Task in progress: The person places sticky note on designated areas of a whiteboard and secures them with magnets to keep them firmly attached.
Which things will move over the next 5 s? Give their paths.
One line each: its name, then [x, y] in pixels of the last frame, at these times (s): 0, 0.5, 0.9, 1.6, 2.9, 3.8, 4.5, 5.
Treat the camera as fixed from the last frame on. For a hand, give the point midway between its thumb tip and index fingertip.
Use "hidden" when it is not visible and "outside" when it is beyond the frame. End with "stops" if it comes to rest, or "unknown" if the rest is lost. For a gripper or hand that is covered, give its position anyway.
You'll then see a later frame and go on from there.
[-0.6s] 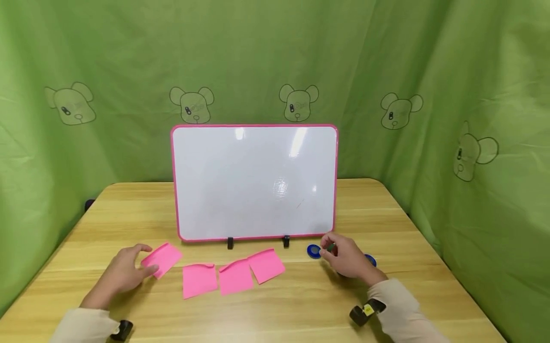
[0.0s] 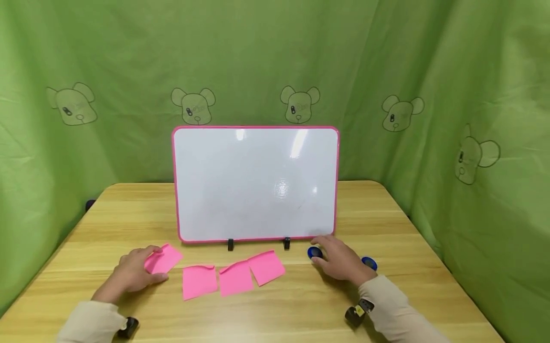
pink sticky note: [163, 259] [164, 260] [165, 259] [162, 251] [160, 228] [153, 212] [167, 204] [171, 198]
round blue magnet: [315, 252] [315, 254] [315, 253] [316, 245] [313, 221] [304, 211] [297, 201] [289, 194]
left hand: [181, 262] [178, 262] [178, 262] [171, 250] [167, 228] [158, 212] [168, 205] [173, 197]
right hand: [324, 249] [322, 255] [323, 254] [325, 243] [321, 222] [314, 212] [306, 202] [299, 195]

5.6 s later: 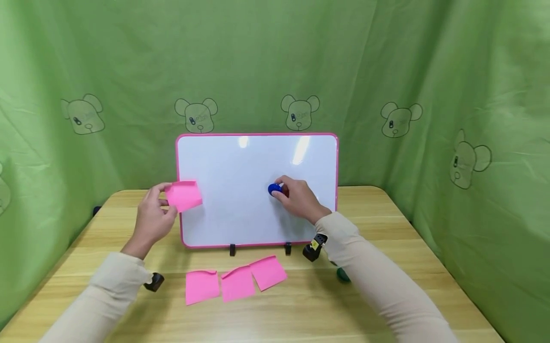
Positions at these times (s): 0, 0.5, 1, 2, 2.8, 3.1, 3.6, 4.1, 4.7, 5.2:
pink sticky note: [184, 196] [190, 189] [202, 183] [208, 174] stops
round blue magnet: [275, 190] [265, 184] [256, 178] [230, 169] [212, 162] [209, 158] [209, 157] [210, 161] stops
left hand: [187, 195] [194, 187] [204, 179] [211, 172] [210, 169] [210, 169] [210, 169] [211, 169] [208, 169] [208, 175]
right hand: [287, 190] [278, 185] [270, 177] [245, 170] [230, 163] [228, 160] [229, 160] [230, 163] [234, 169] [248, 178]

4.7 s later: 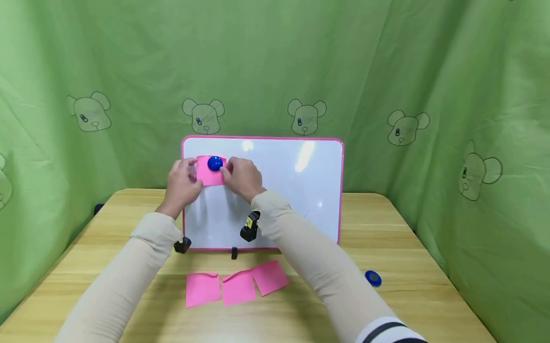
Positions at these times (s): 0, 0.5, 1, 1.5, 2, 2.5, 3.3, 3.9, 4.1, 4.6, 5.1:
left hand: [213, 171] [213, 176] [215, 190] [211, 205] [204, 220] [206, 234] [213, 266] [213, 280] [213, 281] [212, 282] [209, 273]
right hand: [239, 171] [253, 181] [281, 193] [310, 207] [334, 222] [348, 237] [350, 265] [349, 272] stops

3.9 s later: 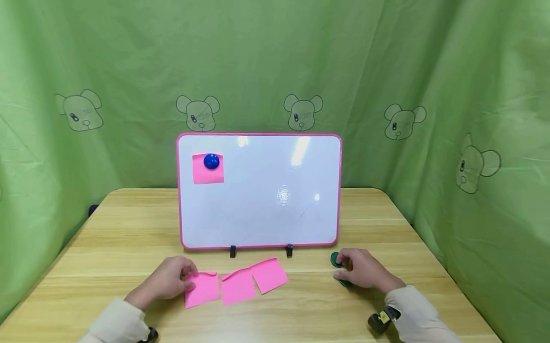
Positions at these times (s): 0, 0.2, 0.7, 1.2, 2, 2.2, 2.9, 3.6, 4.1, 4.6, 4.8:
pink sticky note: [202, 289] [202, 288] [203, 288] [201, 285] [202, 274] [201, 271] [200, 263] [206, 250] [211, 239] [218, 230] [223, 225]
round green magnet: [345, 281] [344, 273] [345, 273] [345, 271] [347, 265] [348, 264] [349, 262] [342, 247] [337, 237] [327, 227] [325, 221]
left hand: [211, 280] [211, 281] [210, 282] [206, 273] [208, 266] [207, 264] [206, 257] [210, 245] [215, 236] [224, 227] [229, 223]
right hand: [348, 268] [348, 271] [349, 274] [350, 271] [357, 266] [358, 265] [359, 261] [352, 241] [347, 235] [339, 226] [336, 221]

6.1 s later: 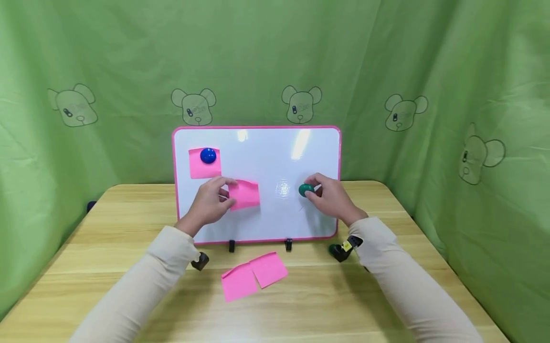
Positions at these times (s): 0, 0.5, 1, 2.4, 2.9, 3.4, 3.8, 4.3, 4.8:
pink sticky note: [244, 194] [249, 187] [253, 177] [261, 163] stops
round green magnet: [306, 190] [296, 181] [285, 173] [269, 152] [267, 147] stops
left hand: [251, 192] [256, 183] [260, 173] [267, 156] [267, 157] [268, 157] [267, 156] [267, 157] [264, 164]
right hand: [318, 189] [310, 181] [299, 174] [284, 152] [282, 146] [283, 146] [285, 146] [286, 149] [296, 158]

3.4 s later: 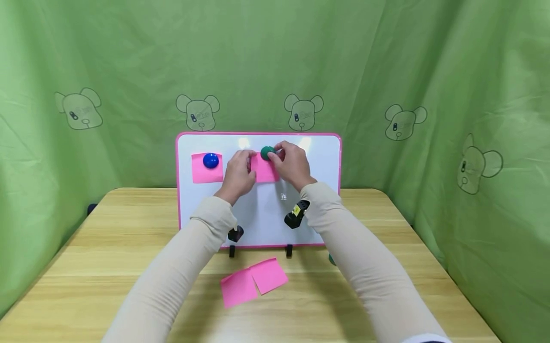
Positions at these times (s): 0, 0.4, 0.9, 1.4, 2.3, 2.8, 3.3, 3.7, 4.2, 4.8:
left hand: [270, 162] [269, 162] [269, 163] [266, 169] [255, 208] [249, 234] [250, 262] [247, 277] [247, 282] [248, 277]
right hand: [285, 152] [286, 152] [288, 155] [297, 164] [334, 200] [346, 221] [344, 246] [341, 257] stops

